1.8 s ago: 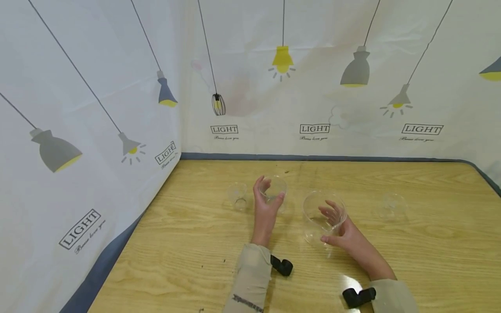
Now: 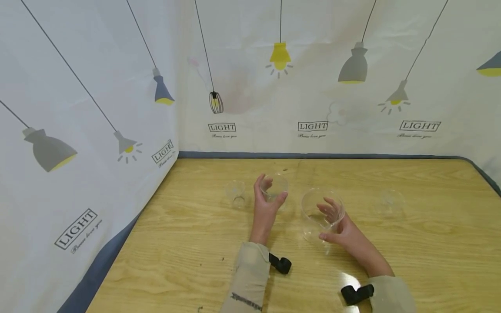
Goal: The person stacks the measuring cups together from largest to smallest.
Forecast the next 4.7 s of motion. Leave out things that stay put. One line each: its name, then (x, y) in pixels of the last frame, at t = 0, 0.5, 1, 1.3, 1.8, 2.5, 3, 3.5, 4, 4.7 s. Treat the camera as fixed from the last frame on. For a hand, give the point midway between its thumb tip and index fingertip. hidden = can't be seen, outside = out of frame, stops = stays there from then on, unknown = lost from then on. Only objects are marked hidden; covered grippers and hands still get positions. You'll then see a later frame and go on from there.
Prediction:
medium clear plastic measuring cup: (275, 191) (278, 194) (280, 196) (282, 195) (283, 196) (284, 200) (285, 203) stops
left hand: (274, 182) (278, 184) (281, 185) stops

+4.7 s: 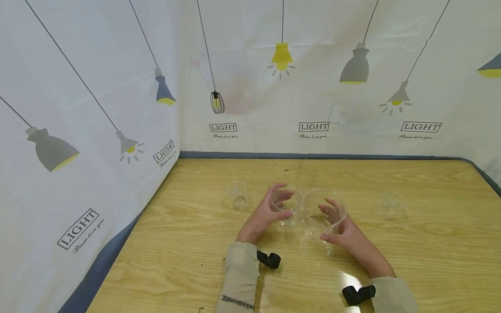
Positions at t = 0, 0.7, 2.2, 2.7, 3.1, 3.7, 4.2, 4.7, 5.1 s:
medium clear plastic measuring cup: (287, 205) (288, 205) (287, 202) (287, 199) (287, 198) (285, 194) (285, 192) stops
left hand: (288, 196) (289, 195) (288, 190) (288, 188) (288, 186) (286, 183) (284, 181) (281, 180) (281, 179)

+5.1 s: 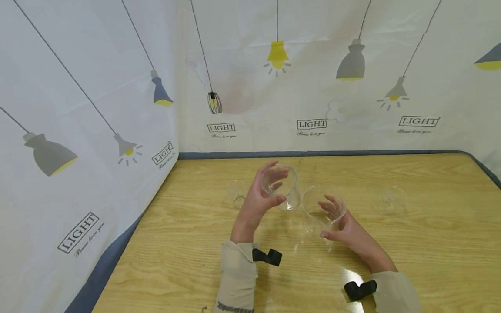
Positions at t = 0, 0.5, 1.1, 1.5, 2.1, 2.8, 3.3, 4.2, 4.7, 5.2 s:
medium clear plastic measuring cup: (283, 188) (287, 188) (299, 190) (305, 190) (310, 192) (317, 193) (320, 196) (324, 202) stops
left hand: (280, 177) (284, 177) (297, 179) (302, 179) (306, 180) (315, 184) (319, 186) (324, 196) (325, 198) (326, 200)

